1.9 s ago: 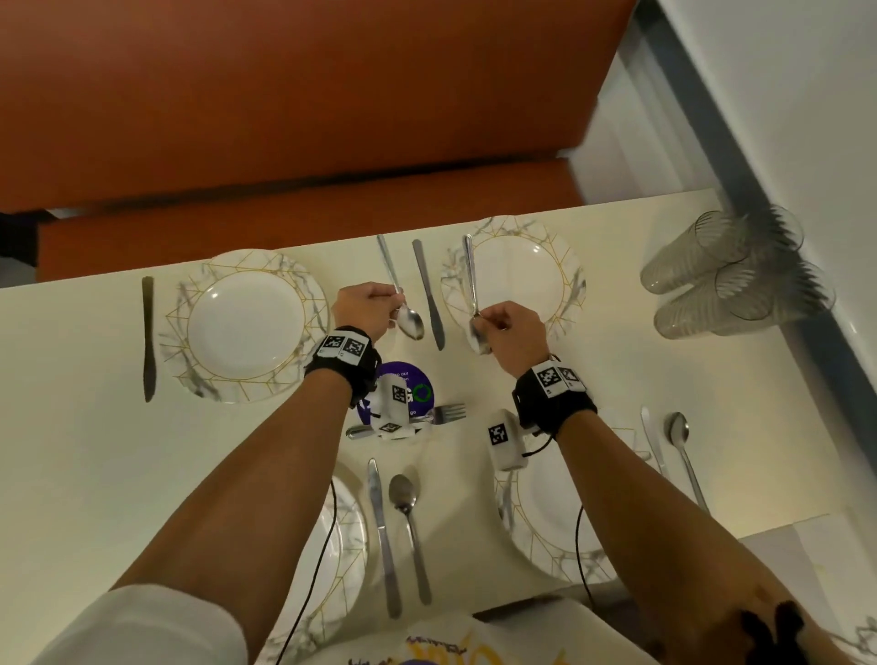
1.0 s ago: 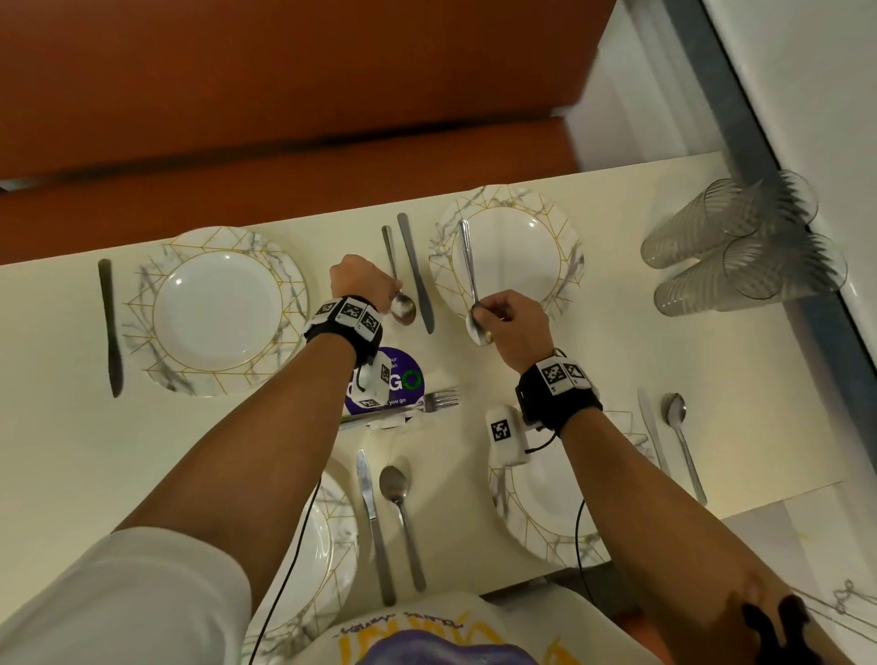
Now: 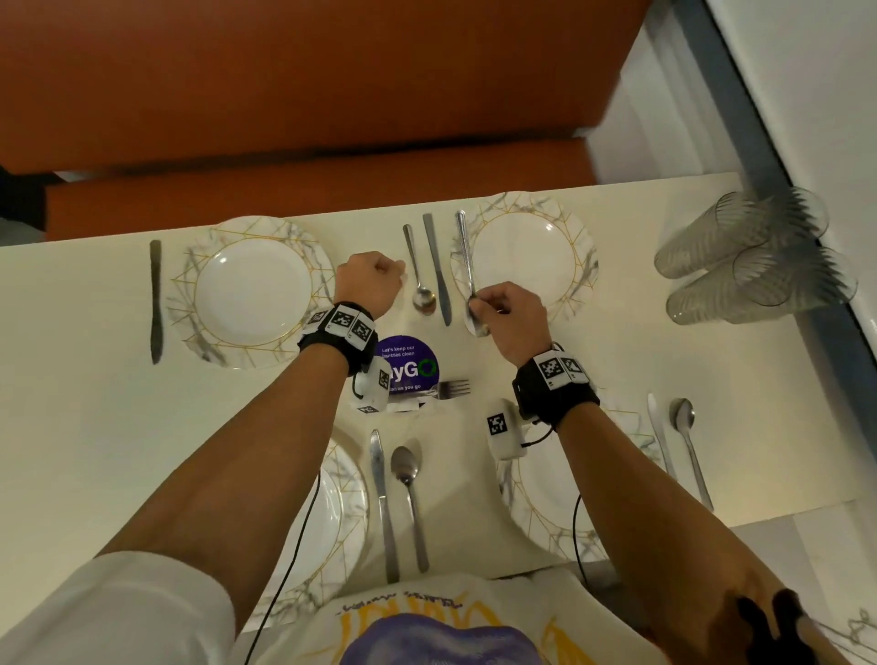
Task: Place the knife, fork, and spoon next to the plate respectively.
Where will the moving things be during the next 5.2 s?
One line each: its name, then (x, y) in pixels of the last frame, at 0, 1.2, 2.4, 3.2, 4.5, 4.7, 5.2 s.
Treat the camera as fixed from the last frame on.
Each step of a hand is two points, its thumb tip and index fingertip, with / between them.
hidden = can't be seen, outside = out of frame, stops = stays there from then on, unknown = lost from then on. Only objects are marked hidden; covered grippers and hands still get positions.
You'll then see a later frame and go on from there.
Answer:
metal spoon: (470, 274) (128, 314) (129, 302) stops
metal fork: (422, 392) (422, 392) (422, 392) (422, 392) (358, 354) (304, 388) (179, 496)
left hand: (398, 262)/(398, 277) (118, 334)/(134, 327) (126, 309)/(126, 319) (261, 341)/(260, 344) (334, 385)/(340, 380) (287, 418)/(290, 412) (152, 518)/(156, 507)
right hand: (474, 301)/(479, 298) (206, 357)/(191, 356) (237, 340)/(225, 338) (354, 366)/(343, 362) (364, 337)/(373, 338) (303, 380)/(299, 378) (184, 472)/(181, 468)

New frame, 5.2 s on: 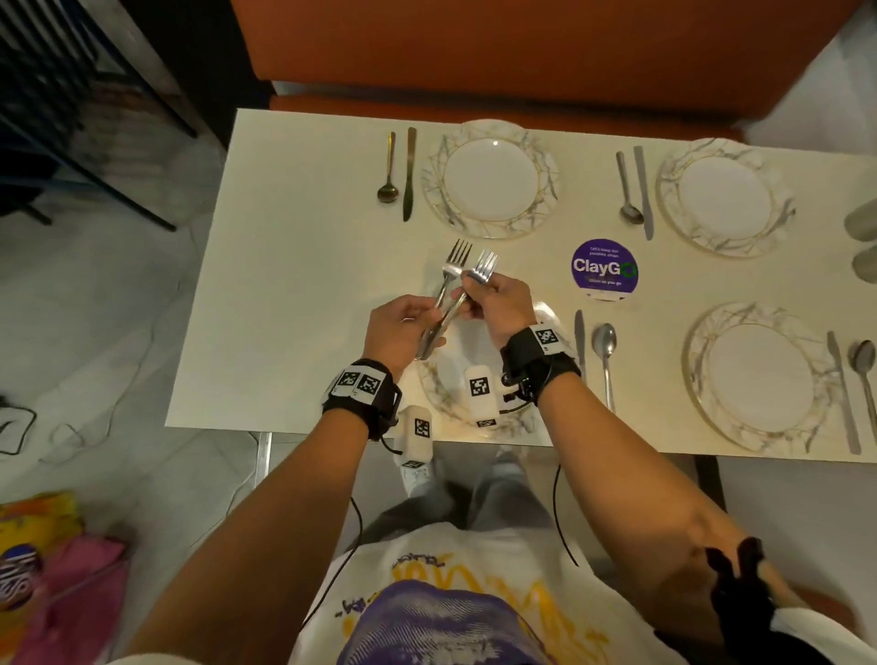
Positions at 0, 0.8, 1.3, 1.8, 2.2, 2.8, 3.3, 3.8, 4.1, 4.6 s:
metal fork: (444, 285) (406, 351) stops
metal fork: hidden hidden hidden hidden hidden (676, 342) (673, 377) (670, 379) stops
metal fork: (459, 302) (468, 322) (472, 332) (505, 332) (615, 341) (714, 342) (728, 359) (732, 365) (733, 363) (744, 315)
left hand: (436, 314)/(438, 308) (403, 360)/(404, 362) (400, 366)/(401, 369) (458, 319)/(460, 322) (629, 344)/(617, 333) (684, 346)/(678, 344) (670, 378)/(679, 378) (670, 379)/(672, 382) (665, 366)/(665, 374) (741, 346)/(739, 337)
right hand: (467, 283)/(462, 282) (475, 300)/(470, 300) (478, 310)/(472, 312) (510, 306)/(504, 313) (624, 309)/(621, 321) (728, 316)/(719, 321) (745, 331)/(734, 337) (749, 337)/(738, 343) (749, 335)/(738, 340) (772, 289)/(758, 292)

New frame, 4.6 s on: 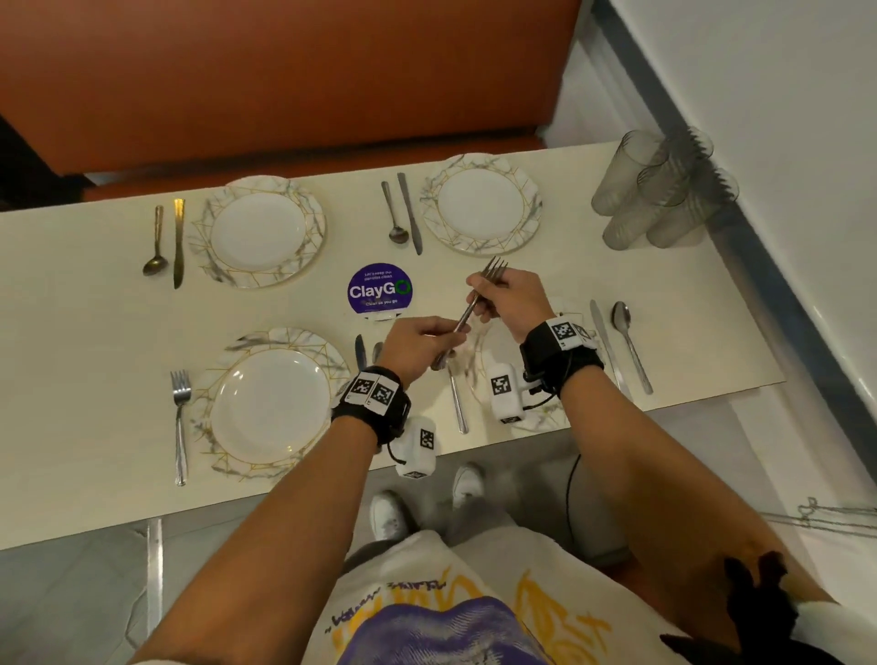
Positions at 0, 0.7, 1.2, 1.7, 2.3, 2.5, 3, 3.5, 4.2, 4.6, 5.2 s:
metal fork: hidden hidden (551, 184) (550, 206) (547, 195) stops
metal fork: (469, 310) (483, 227) (516, 190) (508, 209) (504, 211) (501, 210) (486, 215) (388, 205) (327, 213) (338, 223) (334, 222)
left hand: (461, 339)/(464, 331) (476, 211)/(474, 207) (515, 177)/(515, 175) (507, 197)/(508, 200) (503, 197)/(502, 202) (499, 198)/(501, 201) (481, 211)/(479, 207) (383, 242)/(385, 238) (312, 248)/(318, 249) (321, 284)/(329, 285) (320, 284)/(328, 286)
right hand: (474, 282)/(471, 287) (487, 244)/(491, 244) (555, 194)/(555, 195) (557, 213)/(555, 220) (550, 200)/(551, 210) (550, 198)/(551, 208) (483, 191)/(482, 197) (388, 182)/(392, 194) (330, 224)/(329, 223) (347, 230)/(346, 240) (336, 224)/(345, 231)

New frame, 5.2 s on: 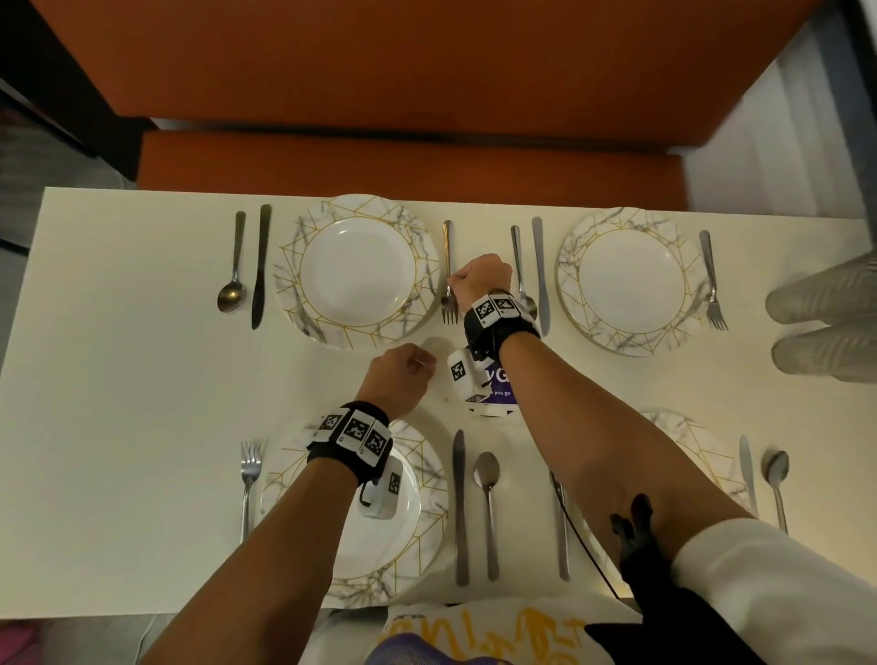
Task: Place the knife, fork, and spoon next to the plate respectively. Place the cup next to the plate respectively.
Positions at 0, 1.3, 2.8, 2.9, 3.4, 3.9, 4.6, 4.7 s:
ribbed clear glass: (828, 352) (836, 335) (545, 322) (471, 320) (306, 333) (300, 325) (291, 328) (291, 328)
ribbed clear glass: hidden outside (632, 348) (557, 356) (409, 374) (420, 380) (421, 392) (421, 391)
left hand: (427, 364)/(434, 364) outside (617, 379)/(581, 304) (535, 374)/(489, 304) (327, 365)/(270, 312) (316, 362)/(264, 305) (300, 367)/(256, 307) (299, 368)/(256, 307)
right hand: (449, 274)/(457, 282) outside (652, 384)/(688, 315) (566, 397)/(591, 322) (381, 418)/(404, 346) (396, 426)/(409, 356) (405, 435)/(415, 368) (403, 435)/(415, 367)

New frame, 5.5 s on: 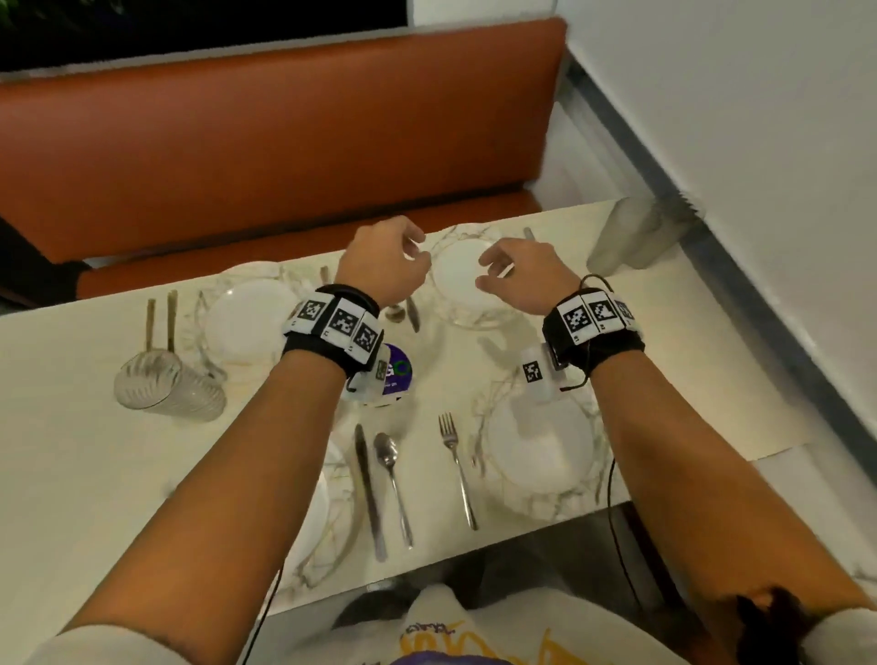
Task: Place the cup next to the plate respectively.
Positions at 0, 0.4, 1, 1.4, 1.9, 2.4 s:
ribbed clear glass: (619, 236) (619, 236) (616, 241) (562, 254) (472, 309) (457, 327)
ribbed clear glass: (663, 230) (629, 245) (616, 251) (585, 262) (542, 312) (561, 326)
left hand: (424, 251)/(420, 240) (626, 219)/(614, 200) (647, 241)/(622, 198) (596, 250)/(563, 209) (499, 318)/(461, 268) (481, 346)/(443, 294)
right hand: (473, 282)/(483, 269) (658, 225)/(657, 200) (671, 233)/(675, 188) (637, 236)/(650, 190) (565, 320)/(581, 270) (589, 341)/(599, 290)

